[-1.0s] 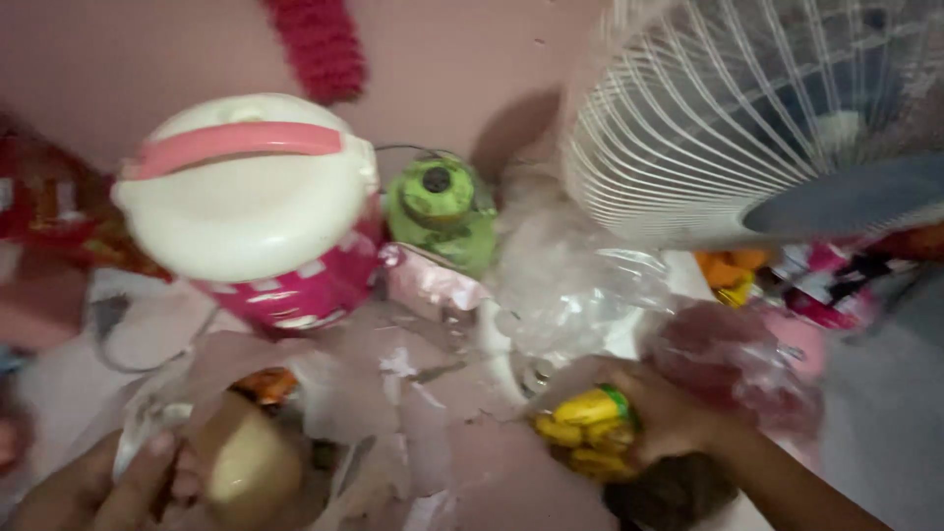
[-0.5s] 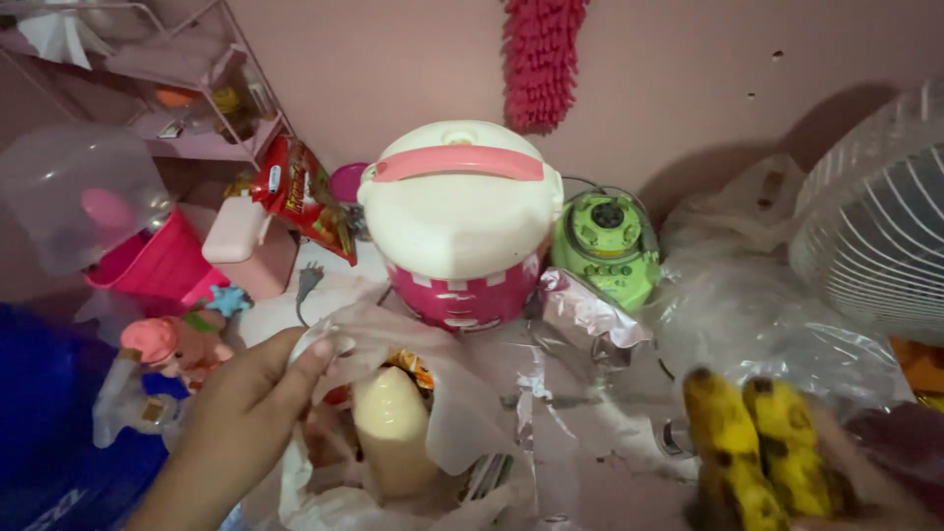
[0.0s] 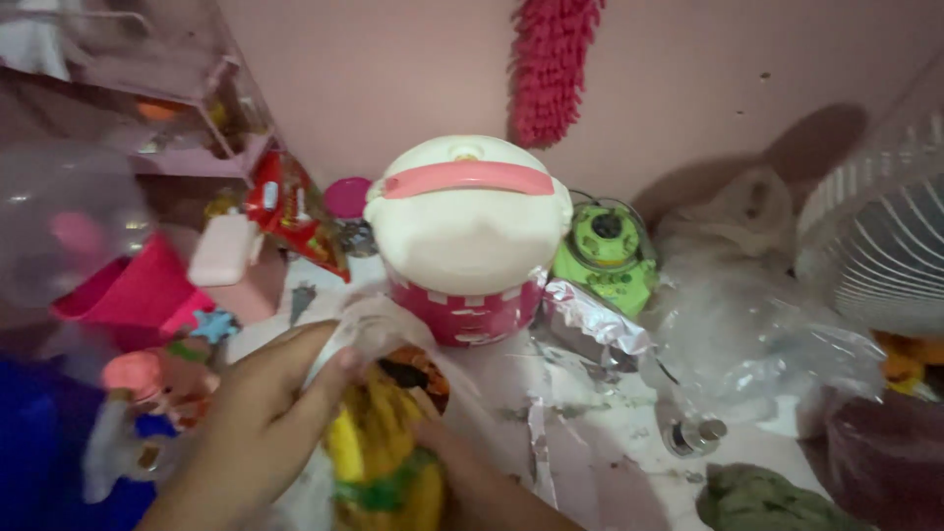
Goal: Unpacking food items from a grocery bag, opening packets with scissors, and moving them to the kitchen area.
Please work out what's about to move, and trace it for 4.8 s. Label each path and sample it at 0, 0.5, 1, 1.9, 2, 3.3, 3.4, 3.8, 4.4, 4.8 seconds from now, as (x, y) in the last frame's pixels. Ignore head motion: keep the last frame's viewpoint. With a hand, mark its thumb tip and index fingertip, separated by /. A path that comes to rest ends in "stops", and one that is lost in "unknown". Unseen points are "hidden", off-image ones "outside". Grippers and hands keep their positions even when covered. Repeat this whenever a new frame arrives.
white plastic grocery bag: (391, 420) (358, 432) (376, 417) (464, 411) (460, 417) (385, 408) (408, 404) (428, 441) outside hidden
bunch of yellow bananas: (383, 460) (382, 444) hidden hidden hidden hidden hidden hidden (464, 480) hidden
clear bag of reddish food: (888, 457) (888, 457) (888, 457) (884, 455) (886, 463) (418, 416) (407, 424) (412, 388) hidden hidden
left hand: (348, 356)/(361, 338) (329, 378)/(343, 336) (397, 377)/(417, 338) (430, 355)/(428, 336) (420, 349)/(422, 346) (426, 407)/(421, 337) (421, 390)/(416, 340) (381, 276)/(399, 276) (486, 277)/(486, 346) unknown
right hand: (397, 417)/(351, 428) (401, 392)/(345, 421) (338, 371)/(314, 380) (912, 479)/outside (909, 484)/(941, 469) (472, 408)/(501, 326) (485, 454)/(511, 393) (587, 463)/(587, 445) outside unknown

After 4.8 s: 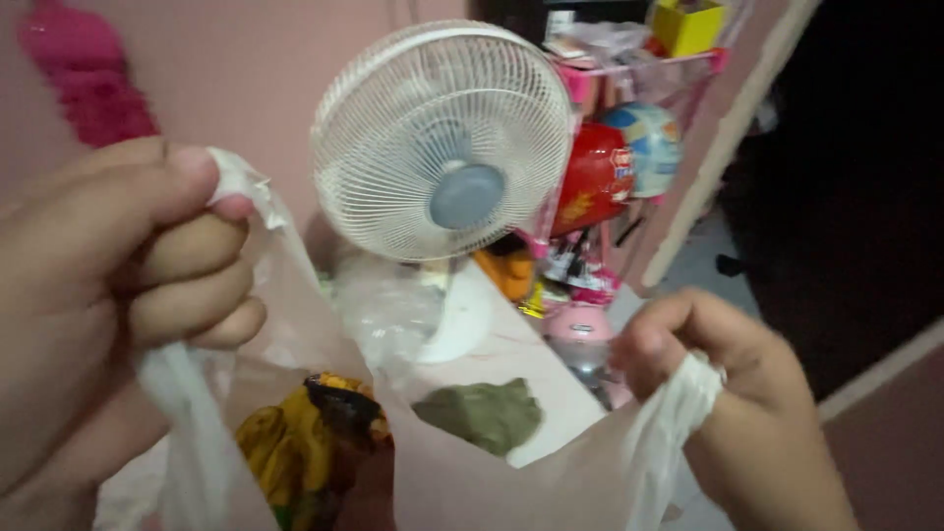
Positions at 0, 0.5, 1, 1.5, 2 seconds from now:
white plastic grocery bag: (435, 472) (930, 436) (942, 285) (918, 203) (818, 156)
bunch of yellow bananas: (292, 454) (832, 402) (862, 244) (873, 185) hidden
left hand: (211, 166)/(240, 228) (832, 219)/(838, 253) (918, 166)/(918, 186) (867, 135)/(864, 143) (807, 107)/(805, 111)
right hand: (655, 333)/(647, 350) outside outside outside (867, 146)/(863, 154)

